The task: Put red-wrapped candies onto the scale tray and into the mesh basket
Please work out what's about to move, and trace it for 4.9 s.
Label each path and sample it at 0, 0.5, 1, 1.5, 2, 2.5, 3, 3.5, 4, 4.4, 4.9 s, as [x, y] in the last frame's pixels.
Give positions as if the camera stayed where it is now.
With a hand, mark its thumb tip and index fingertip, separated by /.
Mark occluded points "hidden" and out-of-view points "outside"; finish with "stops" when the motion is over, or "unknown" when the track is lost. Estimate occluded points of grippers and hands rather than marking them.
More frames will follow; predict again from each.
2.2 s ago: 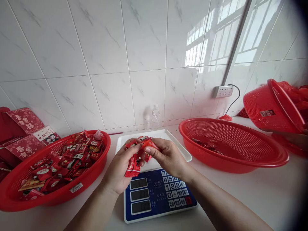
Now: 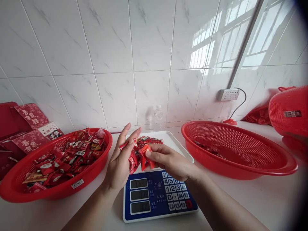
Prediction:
red oval mesh basket: [235, 150] [235, 150] [235, 150] [235, 150] [235, 150] [235, 150] [247, 141] [257, 133] [262, 129] [268, 124] [268, 124]
handful of red-wrapped candies: [140, 156] [144, 143] [143, 142] [145, 146] [146, 147] [126, 138] [128, 140] [128, 138] [126, 137] [131, 138] [133, 139]
left hand: [132, 139]/[129, 125] [141, 141]/[145, 137] [142, 141]/[146, 140] [137, 140]/[134, 128] [146, 146]/[153, 144] [125, 133]/[130, 136] [127, 134]/[131, 139] [127, 134]/[131, 141] [129, 134]/[131, 138] [134, 136]/[136, 139] [135, 138]/[137, 142]
right hand: [146, 150]/[143, 157] [151, 140]/[147, 146] [149, 145]/[146, 151] [150, 141]/[149, 143] [149, 141]/[143, 143] [168, 134]/[165, 126] [214, 147]/[198, 141] [218, 137]/[210, 133] unknown

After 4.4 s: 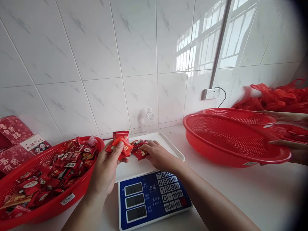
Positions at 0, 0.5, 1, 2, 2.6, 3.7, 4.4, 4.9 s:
red oval mesh basket with sticker: [233, 140] [233, 140] [233, 140] [212, 144] [209, 147] stops
handful of red-wrapped candies: [121, 144] [122, 145] [122, 146] [121, 144] [113, 144] [101, 146] [114, 147] [122, 149]
small red-wrapped candy: hidden [149, 141] [149, 141] [149, 141] [144, 146] hidden hidden hidden
square red-wrapped candy: hidden [137, 144] [137, 144] [137, 144] [137, 144] [137, 144] [137, 144] [146, 153]
left hand: [123, 142]/[126, 145] [124, 144]/[127, 147] [124, 144]/[127, 148] [122, 143]/[125, 149] [114, 142]/[118, 147] [103, 141]/[108, 146] [116, 144]/[121, 149] [124, 146]/[128, 149]
right hand: [147, 154]/[139, 151] [190, 123]/[191, 116] [149, 155]/[145, 155] [169, 136]/[168, 134] [150, 145]/[146, 143] [136, 157]/[132, 155] [177, 131]/[178, 129] [148, 156]/[143, 156]

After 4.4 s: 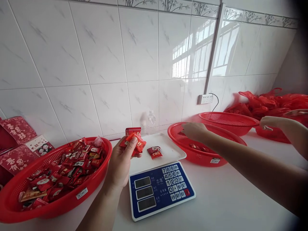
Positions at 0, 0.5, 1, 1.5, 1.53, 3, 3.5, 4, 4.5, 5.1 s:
handful of red-wrapped candies: [134, 141] [138, 143] [137, 143] [138, 143] [137, 143] hidden [155, 149] [155, 152] [157, 149] [156, 152]
square red-wrapped candy: [154, 152] [154, 151] [184, 135] hidden hidden hidden hidden hidden hidden hidden
left hand: [136, 138]/[138, 142] [140, 140]/[142, 144] [142, 142]/[143, 144] [143, 142]/[144, 142] [142, 141]/[143, 142] [145, 157]/[141, 135] [147, 156]/[145, 139] [152, 160]/[156, 154] [155, 161]/[153, 155] [154, 163]/[151, 154]
right hand: [179, 131]/[179, 130] [154, 153]/[149, 154] [184, 135]/[181, 135] [142, 148]/[140, 141] [143, 146]/[141, 140] [146, 155]/[141, 152] [162, 136]/[163, 119] [166, 152]/[152, 149] [160, 142]/[155, 138] [158, 146]/[153, 144]

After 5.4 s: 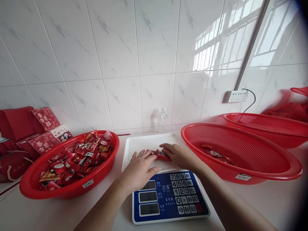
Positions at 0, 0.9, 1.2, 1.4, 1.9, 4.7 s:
right hand: [165, 148]/[160, 146] [169, 151]/[162, 148] [171, 137]/[168, 127] [162, 156]/[154, 150] [166, 149]/[159, 142] [166, 147]/[160, 141]

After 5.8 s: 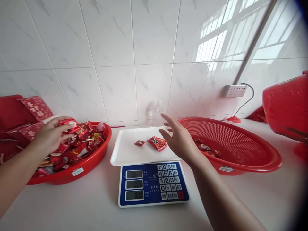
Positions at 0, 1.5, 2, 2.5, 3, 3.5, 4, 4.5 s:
handful of red-wrapped candies: [69, 126] [122, 129] [123, 129] [126, 131] [137, 136] [139, 138] stops
left hand: [76, 124]/[71, 120] [128, 127]/[122, 122] [128, 128]/[123, 123] [130, 129]/[125, 123] [136, 134]/[134, 127] [138, 135]/[135, 129] [136, 137]/[136, 130] [136, 137]/[136, 129]
right hand: [162, 130]/[159, 116] [157, 139]/[157, 142] [162, 134]/[159, 134] [156, 143]/[155, 139] [143, 139]/[139, 133] [145, 140]/[140, 131] [146, 139]/[140, 129] [148, 139]/[141, 130]

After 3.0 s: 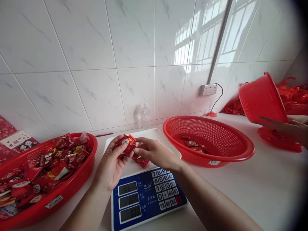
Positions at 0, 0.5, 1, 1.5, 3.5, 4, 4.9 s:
handful of red-wrapped candies: [127, 145] [128, 147] [130, 148] [131, 147] [120, 144] [129, 151] [130, 153]
left hand: [125, 143]/[122, 136] [127, 144]/[124, 138] [126, 147]/[125, 138] [125, 147]/[125, 137] [117, 141]/[114, 134] [135, 150]/[129, 139] [136, 151]/[139, 143]
right hand: [133, 149]/[128, 142] [135, 148]/[129, 139] [136, 148]/[128, 137] [138, 148]/[130, 139] [141, 151]/[140, 151] [143, 138]/[150, 114] [137, 145]/[136, 144]

